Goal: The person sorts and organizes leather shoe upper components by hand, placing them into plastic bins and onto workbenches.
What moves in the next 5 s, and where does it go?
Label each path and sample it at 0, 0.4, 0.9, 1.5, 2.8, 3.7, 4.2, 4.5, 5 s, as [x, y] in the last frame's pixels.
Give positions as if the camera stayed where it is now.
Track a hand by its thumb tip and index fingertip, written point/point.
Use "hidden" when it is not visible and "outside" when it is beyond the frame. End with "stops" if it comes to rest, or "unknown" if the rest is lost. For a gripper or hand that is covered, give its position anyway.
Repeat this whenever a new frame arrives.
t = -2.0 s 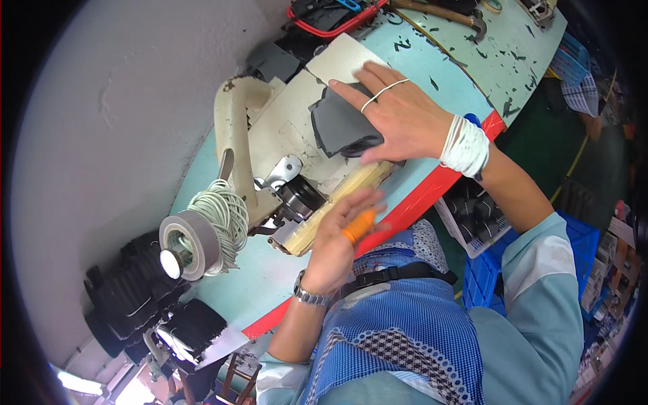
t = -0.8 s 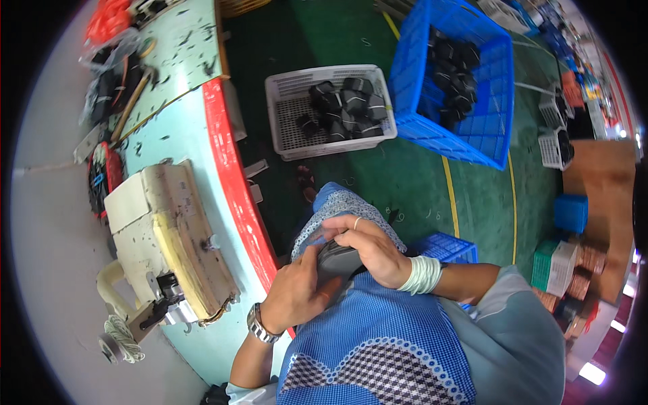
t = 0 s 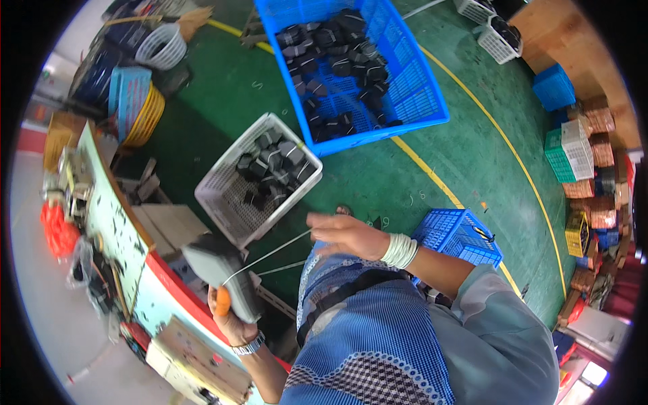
stack of dark grey leather pieces: [223, 273] [298, 225] hidden hidden hidden hidden hidden hidden hidden
large blue plastic crate: [349, 66] [349, 66] [349, 66] [349, 66] [349, 66] [355, 71] [401, 73] [404, 71] [411, 72]
metal platform trolley: [258, 30] [258, 30] [258, 30] [258, 30] outside outside outside outside hidden
left hand: [221, 288]/[226, 273] [288, 224]/[294, 209] [278, 213]/[281, 217] [394, 153]/[391, 159] [439, 71]/[441, 80] [461, 95]/[460, 103] [431, 116]/[430, 122] [430, 120]/[431, 126] [440, 122]/[435, 129]
right hand: [310, 235]/[309, 210] [307, 241]/[293, 175] [433, 185]/[433, 183] [515, 166]/[514, 168] outside [383, 30]/[382, 31] [441, 50]/[435, 50] [451, 59]/[444, 58] [470, 70]/[463, 70]

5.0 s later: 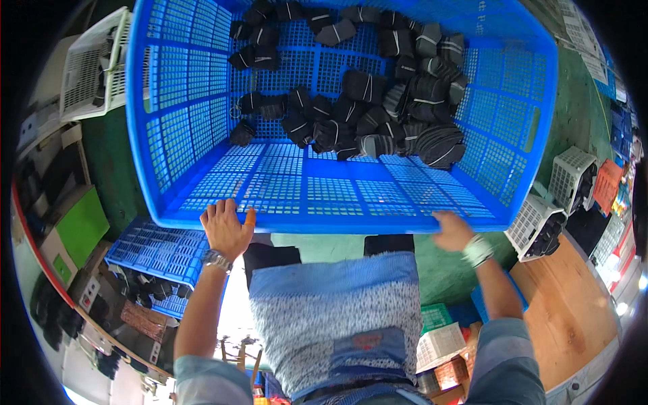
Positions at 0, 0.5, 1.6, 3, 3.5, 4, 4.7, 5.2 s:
large blue plastic crate: [339, 106] [327, 95] stops
bunch of small black leather bundles: hidden hidden [301, 103] [346, 180] [337, 169] [245, 107] [293, 181] [292, 246]
left hand: [249, 209]/[233, 207] [316, 150]/[313, 143] [306, 110]/[301, 98] [350, 169]/[356, 163] [342, 180]/[343, 154] [239, 109]/[232, 103] [296, 198]/[305, 197] [266, 267]/[262, 222]
right hand: [436, 223]/[435, 208] [338, 159]/[348, 144] [402, 162]/[404, 162] [354, 153]/[349, 157] [343, 138]/[338, 140] [360, 85]/[363, 84] [317, 83]/[317, 67] [325, 217]/[316, 200]

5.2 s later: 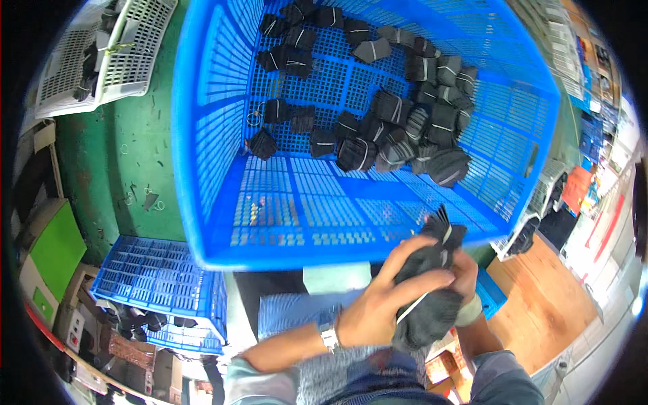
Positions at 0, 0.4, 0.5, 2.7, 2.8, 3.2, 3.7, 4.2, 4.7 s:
large blue plastic crate: [359, 122] [359, 122] [359, 122] [359, 122] [359, 122] [359, 122] [359, 122] [359, 122] [439, 101]
bunch of small black leather bundles: [427, 283] outside outside hidden hidden hidden hidden hidden hidden
left hand: [417, 308]/[442, 275] outside outside [116, 343]/[113, 337] [108, 347]/[108, 341] [53, 254]/[48, 238] [57, 207]/[58, 180] [99, 179]/[98, 150] [252, 220]/[246, 193]
right hand: [438, 254]/[414, 235] outside/[354, 377] outside/[343, 397] [71, 374]/[71, 371] unknown

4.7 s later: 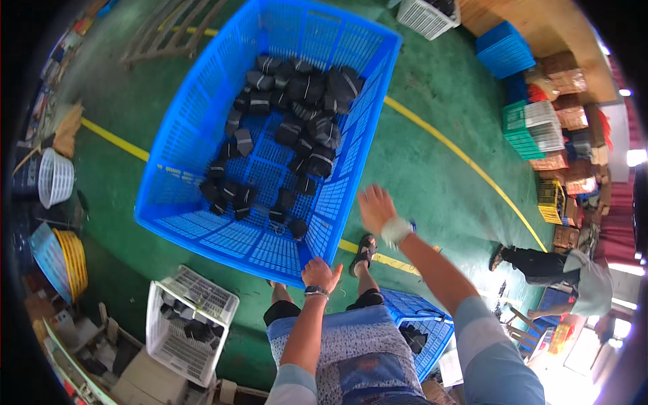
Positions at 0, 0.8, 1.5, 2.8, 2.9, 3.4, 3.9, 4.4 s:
large blue plastic crate: [271, 142] [305, 186] [378, 219] [404, 208] stops
banded stack of large rounded black leather pieces: hidden hidden [402, 220] [402, 220] [402, 220] [400, 223] [399, 226] [368, 220]
thick banded stack of rounded black leather pieces: [344, 85] [344, 85] [344, 85] [344, 85] [344, 85] [384, 260] [397, 258] [404, 268]
left hand: [337, 264]/[319, 262] [277, 313]/[272, 303] [303, 275]/[295, 257] [332, 237]/[318, 230] [357, 226]/[348, 218] [406, 217]/[393, 202] [397, 220]/[383, 205] [362, 219]/[355, 203]
right hand: [364, 209]/[365, 198] [379, 212]/[380, 210] [378, 297]/[386, 280] [395, 263]/[397, 253] [396, 255]/[398, 247] [394, 261]/[388, 236] [394, 266]/[393, 247] [420, 266]/[431, 251]

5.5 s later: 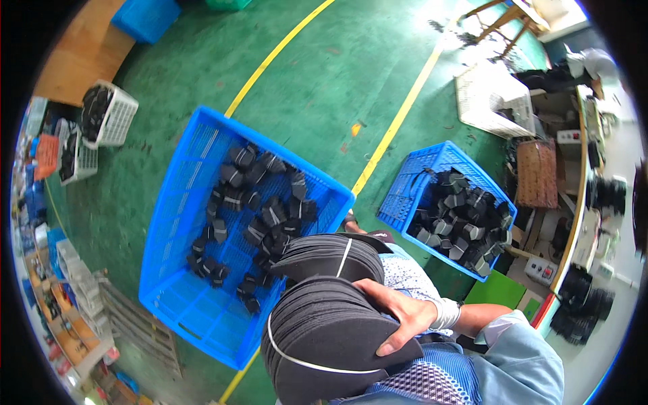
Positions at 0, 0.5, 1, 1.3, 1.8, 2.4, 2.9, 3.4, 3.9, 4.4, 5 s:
banded stack of large rounded black leather pieces: [329, 259] [358, 281] [407, 303] [459, 281] [478, 200] hidden hidden [574, 109] [610, 147] [597, 151] [614, 166]
thick banded stack of rounded black leather pieces: [332, 339] [337, 341] [379, 350] [428, 329] [453, 221] [504, 111] [536, 64] [584, 113] [619, 150] [604, 152] [615, 170]
left hand: [278, 309]/[259, 282] [281, 318]/[271, 285] [313, 330]/[309, 297] [353, 308]/[350, 278] [403, 157]/[405, 148] [409, 76]/[410, 84] [459, 41]/[459, 55] [553, 81]/[555, 90] [607, 132]/[608, 136] [599, 138]/[598, 137] [600, 153]/[596, 150]
right hand: [380, 357]/[342, 293] [403, 354]/[404, 315] [420, 318]/[414, 284] [463, 311]/[455, 282] [524, 260]/[525, 241] [513, 129]/[530, 125] [542, 81]/[550, 79] [581, 146]/[586, 148] [583, 176]/[584, 179] [583, 185]/[584, 189] [575, 166]/[574, 172]

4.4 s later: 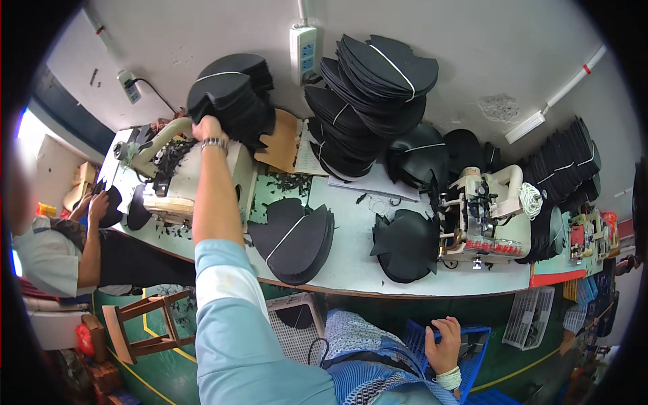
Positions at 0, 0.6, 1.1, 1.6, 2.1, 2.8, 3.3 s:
banded stack of large rounded black leather pieces: [241, 116] [293, 116] hidden hidden hidden hidden hidden
thick banded stack of rounded black leather pieces: [229, 89] [305, 106] hidden hidden hidden hidden hidden
left hand: [203, 112]/[200, 109] [307, 243]/[306, 261] [406, 397]/[429, 378] outside outside outside outside
right hand: [428, 332]/[434, 324] [396, 347]/[404, 342] [394, 397]/[397, 396] outside outside outside outside

